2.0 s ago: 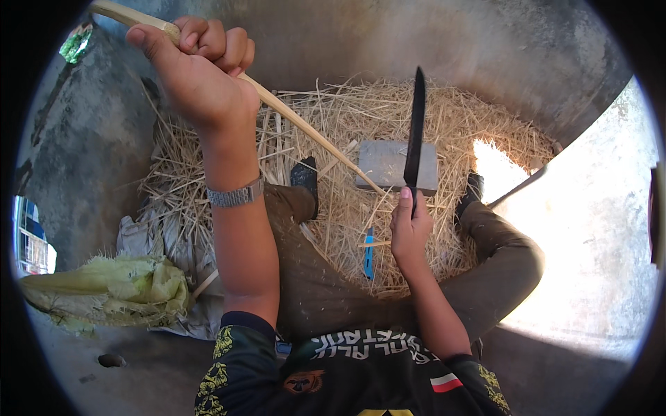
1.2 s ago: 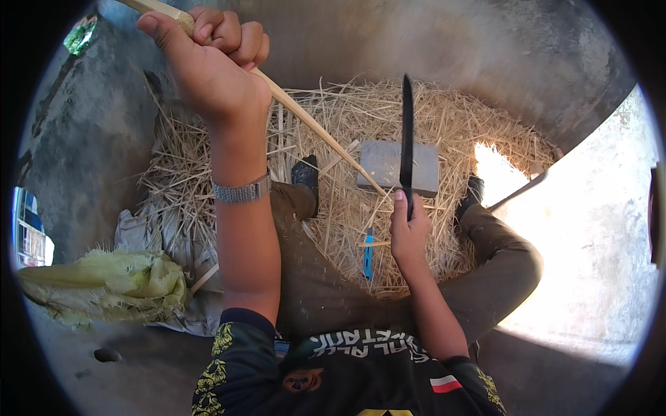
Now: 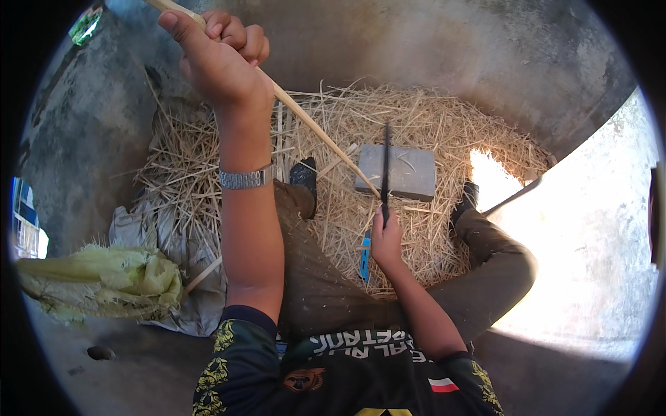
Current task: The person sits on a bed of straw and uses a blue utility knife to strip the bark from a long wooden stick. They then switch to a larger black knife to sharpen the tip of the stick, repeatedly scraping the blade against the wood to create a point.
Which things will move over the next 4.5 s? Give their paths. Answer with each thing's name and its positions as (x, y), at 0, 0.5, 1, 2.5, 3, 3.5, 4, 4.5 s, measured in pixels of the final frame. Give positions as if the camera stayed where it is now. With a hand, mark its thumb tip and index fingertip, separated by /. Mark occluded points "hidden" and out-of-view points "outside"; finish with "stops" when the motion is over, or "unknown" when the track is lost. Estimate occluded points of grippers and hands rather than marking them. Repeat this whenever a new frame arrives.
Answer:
long pale wooden stick: (289, 103) (282, 108) (269, 110) (267, 112) (261, 104) (270, 107) (224, 137) (231, 128)
large black knife: (386, 175) (405, 176) (448, 149) (391, 168) (395, 174) (406, 177) (403, 151) (421, 152)
left hand: (159, 21)/(220, 31) (152, 36)/(208, 40) (143, 50)/(194, 53) (140, 55)/(195, 59) (144, 50)/(198, 54) (146, 46)/(201, 50) unknown
right hand: (383, 208)/(381, 215) (386, 209)/(384, 213) (405, 189)/(398, 191) (378, 209)/(378, 213) (379, 209)/(383, 214) (380, 210)/(381, 216) (395, 193)/(395, 206) (407, 191)/(406, 206)

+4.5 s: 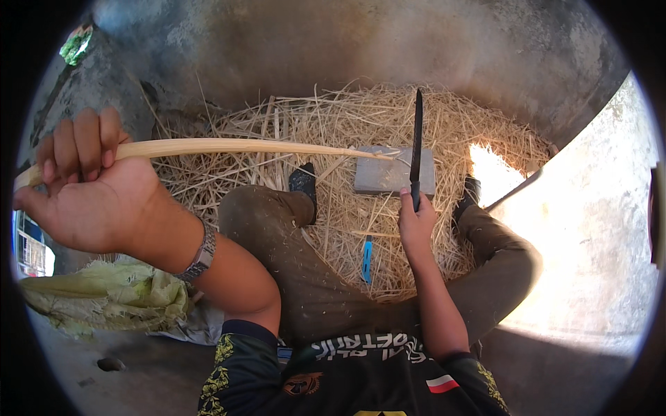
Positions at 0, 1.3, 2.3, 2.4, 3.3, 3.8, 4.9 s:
long pale wooden stick: (213, 146) (310, 91) (303, 92) (314, 87) (311, 97) (305, 96) (327, 98)
large black knife: (416, 151) (382, 179) (399, 189) (408, 177) (453, 139) (441, 133) (404, 171)
right hand: (404, 191)/(405, 207) (381, 202)/(387, 209) (397, 209)/(398, 222) (402, 196)/(402, 211) (417, 179)/(405, 191) (409, 179)/(399, 192) (400, 189)/(405, 200)

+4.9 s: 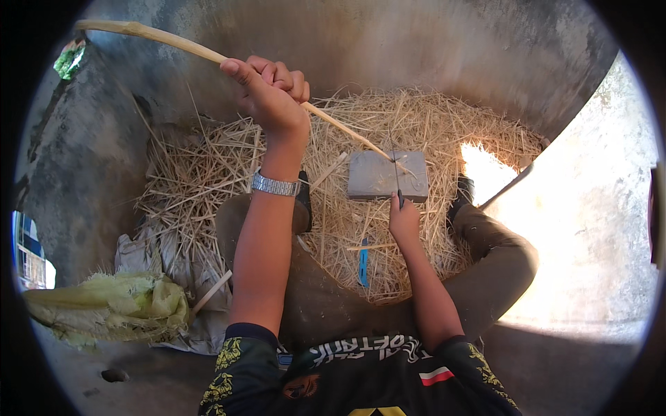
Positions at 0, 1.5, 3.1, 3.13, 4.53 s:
long pale wooden stick: (312, 108) (336, 105) (309, 111) stops
large black knife: (396, 175) (397, 202) (436, 126) (440, 132) (392, 153)
left hand: (215, 67)/(266, 80) (245, 33)/(305, 66) (213, 65)/(268, 86) (215, 63)/(271, 85) (218, 61)/(274, 85)
right hand: (393, 192)/(398, 203) (398, 211)/(397, 231) (416, 173)/(404, 192) (411, 179)/(400, 196) (396, 185)/(395, 202)

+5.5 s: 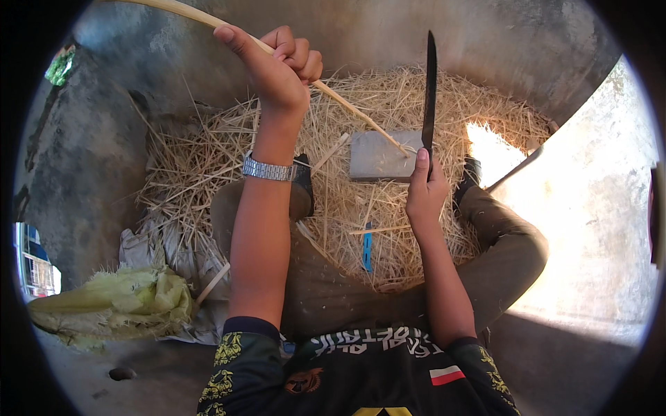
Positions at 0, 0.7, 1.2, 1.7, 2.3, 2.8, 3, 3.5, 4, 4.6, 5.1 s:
long pale wooden stick: (321, 86) (341, 92) (338, 91) (356, 91) (352, 89) (346, 95) (326, 91) (319, 91) (303, 90) (291, 91) (288, 90)
large black knife: (429, 109) (403, 151) (403, 124) (413, 113) (423, 112) (371, 141) (391, 122) (396, 112) (377, 157) (378, 169) (386, 147)
left hand: (209, 41)/(275, 62) (229, 37)/(295, 64) (225, 36)/(289, 65) (243, 27)/(300, 64) (241, 32)/(303, 65) (230, 23)/(299, 52) (218, 33)/(286, 59) (208, 34)/(280, 59) (189, 39)/(260, 58) (180, 49)/(245, 64) (176, 54)/(238, 64)
right hand: (421, 157)/(412, 175) (396, 167)/(397, 187) (407, 156)/(400, 177) (412, 164)/(403, 180) (420, 154)/(415, 179) (388, 170)/(384, 194) (395, 164)/(392, 189) (395, 152)/(390, 178) (379, 175)/(388, 197) (380, 187)/(387, 206) (385, 181)/(382, 193)

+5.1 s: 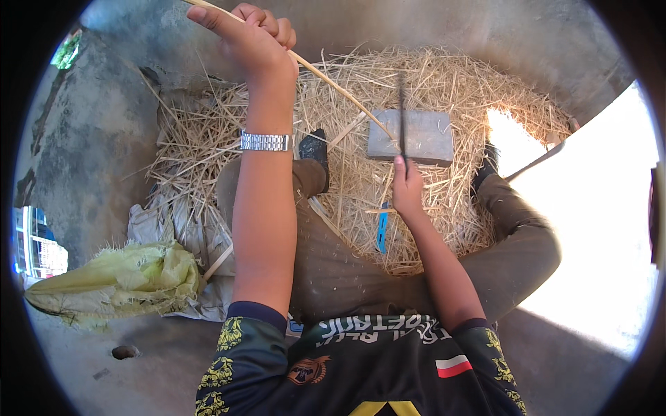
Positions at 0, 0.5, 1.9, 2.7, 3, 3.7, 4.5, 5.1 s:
long pale wooden stick: (303, 62) (297, 67) (297, 67) (276, 67) (294, 74) (294, 65) (297, 61) (292, 69)
large black knife: (403, 127) (466, 112) (394, 150) (401, 156) (427, 78) (402, 161) (407, 171) (429, 111)
right hand: (400, 162)/(397, 175) (417, 149)/(408, 159) (395, 173)/(402, 185) (403, 177)/(416, 188) (420, 136)/(427, 155) (398, 188)/(408, 200) (405, 197)/(412, 203) (409, 151)/(410, 157)

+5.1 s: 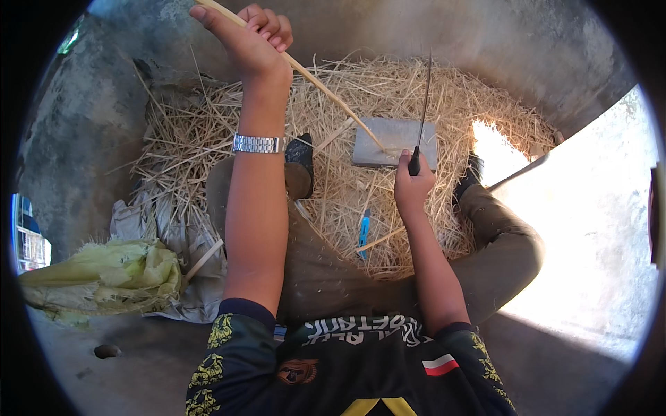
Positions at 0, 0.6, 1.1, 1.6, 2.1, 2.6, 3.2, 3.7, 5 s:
long pale wooden stick: (298, 67) (303, 60) (332, 64) (338, 70) (337, 73) (325, 58) (306, 68) (302, 68) (298, 69)
large black knife: (423, 121) (407, 161) (404, 178) (410, 146) (403, 178) (393, 168) (454, 122) (412, 121) (404, 133)
left hand: (188, 18)/(253, 36) (198, 26)/(260, 39) (216, 9)/(287, 31) (227, 1)/(289, 32) outside/(285, 28) (214, 3)/(274, 28) (199, 16)/(263, 33) (199, 18)/(261, 34) (198, 15)/(250, 33)
right hand: (400, 158)/(400, 164) (392, 186)/(398, 191) (398, 205)/(402, 214) (401, 167)/(407, 178) (401, 210)/(404, 219) (390, 192)/(395, 199) (408, 154)/(407, 167) (405, 167)/(407, 179) (397, 176)/(400, 188)

